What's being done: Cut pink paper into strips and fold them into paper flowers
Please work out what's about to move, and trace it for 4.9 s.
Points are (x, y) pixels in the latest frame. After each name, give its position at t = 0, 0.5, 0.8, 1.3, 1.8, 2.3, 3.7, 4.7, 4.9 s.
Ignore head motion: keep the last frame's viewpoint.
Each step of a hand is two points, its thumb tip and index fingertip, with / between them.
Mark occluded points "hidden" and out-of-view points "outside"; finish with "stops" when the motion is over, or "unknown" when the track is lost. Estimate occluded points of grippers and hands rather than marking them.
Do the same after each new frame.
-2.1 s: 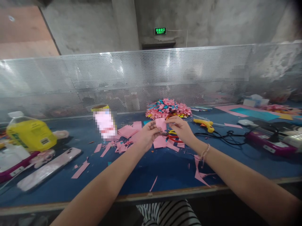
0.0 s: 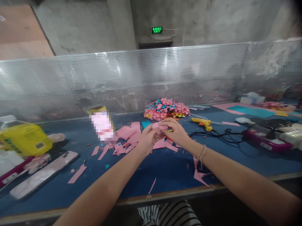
left hand: (160, 128)/(159, 126) (161, 129)/(158, 119) (161, 129)/(161, 125) (158, 129)/(161, 128) (159, 127)/(158, 123) (159, 129)/(156, 123) (158, 129)/(159, 129) (157, 127)/(154, 123) (157, 128)/(154, 123)
right hand: (163, 131)/(158, 125) (164, 129)/(159, 126) (164, 128)/(160, 128) (164, 129)/(161, 126) (163, 128)/(162, 125) (162, 130)/(163, 128) (165, 128)/(163, 129) (163, 129)/(162, 122) (162, 130)/(162, 123)

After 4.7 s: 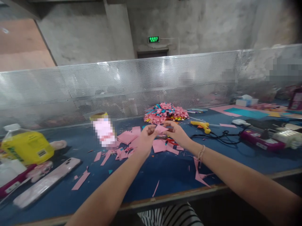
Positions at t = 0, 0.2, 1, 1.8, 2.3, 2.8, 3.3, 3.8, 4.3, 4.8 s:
small pink paper square: (160, 130) (159, 131) (159, 130) (160, 133) (161, 132) (161, 133) (163, 132) (163, 134) stops
left hand: (158, 131)/(155, 126) (158, 131)/(155, 126) (161, 133)/(158, 130) (162, 134)/(158, 130) (162, 136)/(159, 133) (161, 136)/(159, 134) (158, 135)/(159, 129) (160, 132)/(157, 128) stops
right hand: (164, 132)/(163, 125) (163, 133)/(162, 126) (164, 133)/(162, 129) (165, 133)/(163, 127) (164, 136)/(165, 133) (164, 136)/(167, 134) (168, 131)/(165, 131) (169, 131)/(163, 131) (167, 136)/(161, 136) (168, 134)/(164, 133)

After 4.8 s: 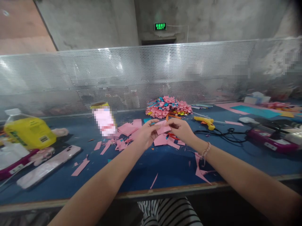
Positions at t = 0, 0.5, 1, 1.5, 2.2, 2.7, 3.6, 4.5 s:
left hand: (162, 126)/(159, 121) (163, 126)/(162, 122) (164, 125)/(164, 126) (165, 124)/(162, 128) (167, 130)/(164, 128) (164, 128)/(163, 124) (163, 126)/(161, 128) (165, 128)/(164, 127)

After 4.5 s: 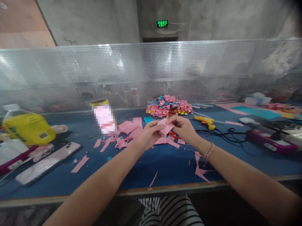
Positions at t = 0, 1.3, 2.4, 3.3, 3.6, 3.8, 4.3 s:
left hand: (165, 126)/(164, 126) (164, 124)/(162, 125) (165, 125)/(166, 123) (164, 123)/(163, 124) (164, 123)/(164, 121) (164, 123)/(165, 120) (165, 124)/(164, 122)

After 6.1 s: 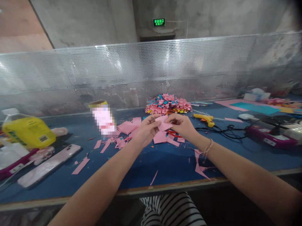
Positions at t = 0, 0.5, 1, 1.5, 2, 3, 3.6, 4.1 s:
left hand: (162, 123)/(160, 116) (161, 122)/(159, 114) (161, 120)/(157, 114) (162, 122)/(158, 117) (163, 122)/(160, 121) (165, 125)/(164, 121) stops
right hand: (167, 126)/(167, 124) (170, 125)/(169, 124) (171, 125)/(166, 121) (168, 125)/(165, 123) (165, 128)/(166, 125) (167, 125)/(167, 121) (167, 123)/(165, 117) (167, 122)/(166, 120)

